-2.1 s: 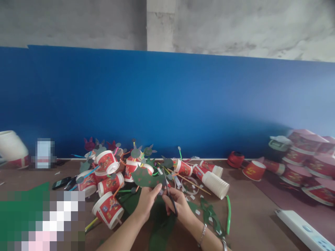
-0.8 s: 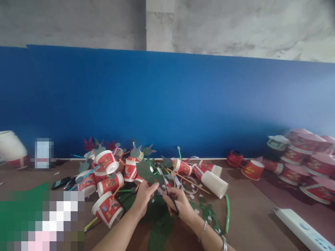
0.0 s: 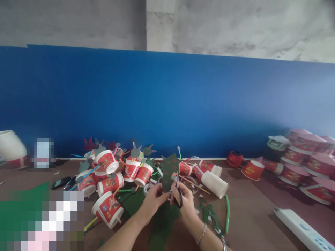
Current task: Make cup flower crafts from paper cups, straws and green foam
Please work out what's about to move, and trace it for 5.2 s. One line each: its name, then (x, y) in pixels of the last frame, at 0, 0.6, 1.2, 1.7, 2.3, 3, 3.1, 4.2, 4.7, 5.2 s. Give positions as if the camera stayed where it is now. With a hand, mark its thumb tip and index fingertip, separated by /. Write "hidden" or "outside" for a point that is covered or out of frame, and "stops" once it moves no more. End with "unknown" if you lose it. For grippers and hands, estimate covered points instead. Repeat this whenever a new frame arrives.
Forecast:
black-handled scissors: (178, 189) (163, 197) (165, 196) stops
leaf-shaped green foam scrap: (170, 170) (161, 162) (172, 173) (172, 174) (172, 175) (174, 176) (173, 177) (173, 176) (174, 177) (176, 178)
left hand: (170, 192)/(169, 191) (154, 177)/(150, 183) (158, 183)/(153, 188) (158, 184)/(153, 188) (158, 184)/(153, 188) (159, 184)/(155, 188) (159, 184)/(155, 188) (160, 186)/(155, 190) stops
right hand: (170, 185)/(171, 191) (157, 205)/(158, 206) (161, 205)/(161, 204) stops

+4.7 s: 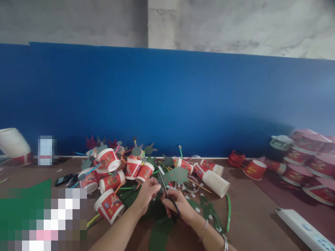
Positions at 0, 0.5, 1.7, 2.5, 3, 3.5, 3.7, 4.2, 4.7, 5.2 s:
black-handled scissors: (166, 194) (167, 193) (169, 196) (180, 186) (178, 187) (178, 185) (177, 186) (166, 195) stops
leaf-shaped green foam scrap: (175, 176) (177, 177) (178, 184) (178, 174) (173, 177) (160, 177) (150, 175) (147, 176) (148, 177) (147, 180)
left hand: (162, 186)/(156, 188) (161, 186)/(156, 188) (159, 190)/(157, 189) (165, 195)/(166, 191) (158, 192)/(157, 189) (166, 186)/(164, 192) (159, 178)/(162, 187) (157, 177)/(160, 186) (161, 180)/(162, 183) (160, 178)/(164, 182)
right hand: (161, 200)/(163, 202) (161, 201)/(164, 203) (166, 204)/(167, 207) (171, 185)/(174, 184) (170, 189)/(173, 188) (171, 189)/(172, 188) (170, 187)/(171, 187) (159, 200)/(161, 201) (160, 197)/(162, 201) (159, 199)/(162, 203)

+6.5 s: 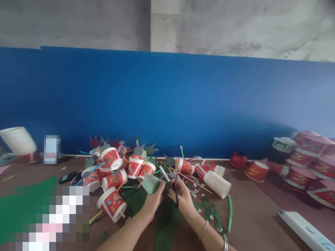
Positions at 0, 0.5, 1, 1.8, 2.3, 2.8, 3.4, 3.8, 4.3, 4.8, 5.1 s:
black-handled scissors: (176, 188) (184, 185) (173, 191) (170, 191) stops
small round green foam piece: (170, 185) (172, 185) (160, 176) (164, 178) (164, 178) (164, 178) (164, 178) (162, 179) stops
left hand: (165, 182)/(166, 188) (172, 188)/(165, 198) (160, 177)/(157, 184) (164, 181)/(159, 188) (164, 182)/(159, 189) (165, 182)/(160, 190) (165, 182)/(159, 189) (165, 181)/(163, 186) (165, 183)/(164, 186) (166, 183)/(164, 185) (165, 183)/(164, 183)
right hand: (168, 191)/(172, 185) (174, 189)/(177, 182) (165, 191)/(167, 188) (162, 194)/(165, 197) (163, 193)/(165, 197) (163, 193)/(166, 197) (164, 193)/(166, 197) (162, 194)/(164, 198) (163, 195)/(164, 198) stops

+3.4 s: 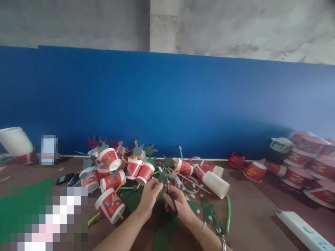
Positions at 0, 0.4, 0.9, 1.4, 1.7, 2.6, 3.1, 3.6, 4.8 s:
left hand: (163, 183)/(158, 190) (164, 182)/(162, 187) (164, 183)/(163, 187) (164, 183)/(163, 185) (164, 183)/(163, 184) (165, 185)/(165, 184) (163, 185)/(164, 183) (163, 181)/(162, 190) (164, 184)/(165, 187)

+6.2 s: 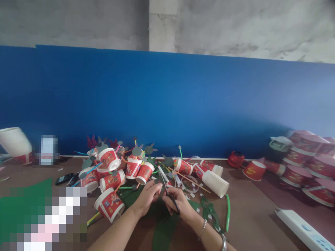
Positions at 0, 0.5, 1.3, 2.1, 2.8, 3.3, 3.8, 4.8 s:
left hand: (163, 184)/(158, 192) (163, 183)/(163, 188) (164, 185)/(165, 187) (162, 184)/(164, 186) (163, 183)/(163, 187) (163, 182)/(164, 185) (161, 180)/(159, 182) (163, 181)/(159, 190)
right hand: (161, 197)/(164, 201) (161, 197)/(164, 201) (161, 198)/(163, 199) (161, 197)/(164, 201) (161, 197)/(162, 199) (161, 197)/(164, 201) (162, 195)/(163, 198) (162, 197)/(164, 189)

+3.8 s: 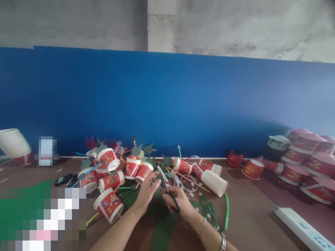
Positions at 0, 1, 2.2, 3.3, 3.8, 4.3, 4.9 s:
left hand: (160, 180)/(158, 182) (162, 181)/(158, 189) (164, 183)/(161, 190) (163, 183)/(158, 191) (163, 183)/(160, 193) (163, 184)/(158, 194) (162, 182)/(159, 190)
right hand: (161, 195)/(162, 198) (161, 196)/(163, 189) stops

